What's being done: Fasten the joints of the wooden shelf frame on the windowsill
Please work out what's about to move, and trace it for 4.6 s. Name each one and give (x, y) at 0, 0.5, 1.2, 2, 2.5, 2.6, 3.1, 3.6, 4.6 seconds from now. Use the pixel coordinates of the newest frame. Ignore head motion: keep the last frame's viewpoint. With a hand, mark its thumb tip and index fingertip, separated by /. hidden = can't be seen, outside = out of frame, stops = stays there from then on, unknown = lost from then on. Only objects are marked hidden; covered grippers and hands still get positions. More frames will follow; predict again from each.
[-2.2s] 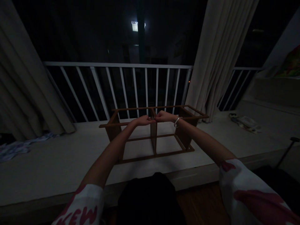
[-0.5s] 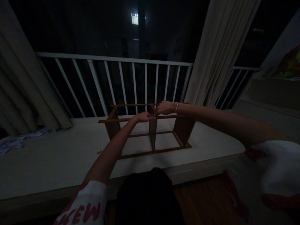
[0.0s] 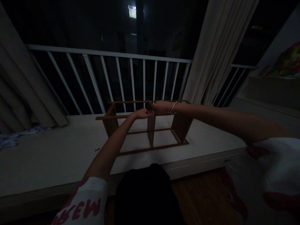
wooden shelf frame: (151, 126) (151, 126) (151, 126) (151, 126) (150, 126) (151, 126) (151, 125) (152, 125) (138, 120)
small metal hex key: (152, 109) (153, 110) (153, 110) (152, 111) (152, 111) (152, 111) (164, 99) hidden hidden
left hand: (154, 116)/(146, 117) (153, 116)/(146, 118) (153, 116)/(146, 118) (153, 116)/(146, 118) (154, 116)/(146, 118) (154, 116)/(146, 118) (155, 115)/(147, 119) (155, 117)/(147, 118) (128, 110)/(128, 109)
right hand: (157, 113)/(157, 112) (157, 114)/(159, 113) (156, 115)/(158, 114) (154, 115)/(155, 111) (155, 115)/(156, 112) (156, 116)/(156, 112) (168, 103)/(169, 103) (180, 108)/(180, 108) (156, 111)/(157, 110)

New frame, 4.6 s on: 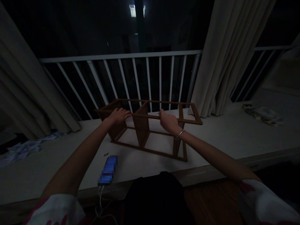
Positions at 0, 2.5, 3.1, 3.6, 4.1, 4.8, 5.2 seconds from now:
wooden shelf frame: (142, 127) (135, 128) stops
right hand: (162, 116)/(162, 114) (169, 117)/(168, 121) (164, 121)/(164, 123) (174, 121)/(171, 120) (154, 172)/(151, 172) (149, 167)/(145, 164) (150, 167)/(147, 164)

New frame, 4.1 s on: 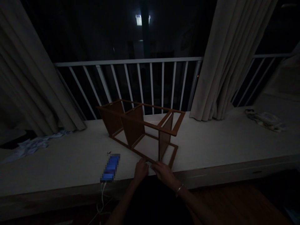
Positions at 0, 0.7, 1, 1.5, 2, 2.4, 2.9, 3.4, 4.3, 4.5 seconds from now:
left hand: (145, 166)/(148, 161) (145, 169)/(146, 160) (145, 170)/(145, 159) (136, 163)/(138, 158) unknown
right hand: (155, 168)/(151, 168) (150, 164)/(146, 161) (151, 165)/(147, 162) (150, 166)/(148, 165) (151, 168)/(148, 169) (151, 168)/(147, 169) (151, 168)/(148, 168) (150, 168)/(148, 168) (151, 171)/(149, 170) (152, 172)/(149, 170)

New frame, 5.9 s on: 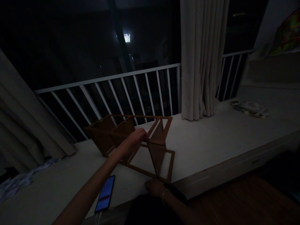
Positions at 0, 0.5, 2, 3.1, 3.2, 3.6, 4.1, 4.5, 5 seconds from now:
small metal hex key: hidden hidden (143, 140) (140, 133) (140, 134) hidden hidden hidden hidden
small dark screw: (148, 139) (149, 139) (142, 141) hidden hidden hidden hidden hidden hidden
left hand: (145, 137)/(148, 139) (146, 140)/(149, 141) (143, 141)/(145, 140) stops
right hand: (150, 190)/(148, 188) (150, 190)/(148, 189) (148, 142)/(145, 142) (144, 133)/(142, 132) (144, 133)/(142, 132) (142, 136)/(142, 135) stops

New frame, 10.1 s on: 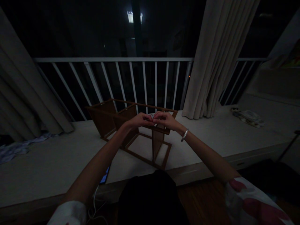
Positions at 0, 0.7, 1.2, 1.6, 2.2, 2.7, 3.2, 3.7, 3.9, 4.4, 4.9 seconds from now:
right hand: (155, 122)/(154, 122) (155, 121)/(152, 115) (155, 119)/(152, 115) (156, 119)/(155, 115) (157, 117)/(157, 116) (157, 118)/(158, 116) (157, 118)/(159, 117) (159, 116)/(160, 119) (159, 116)/(159, 115) (158, 119)/(158, 119) (157, 119)/(153, 118)

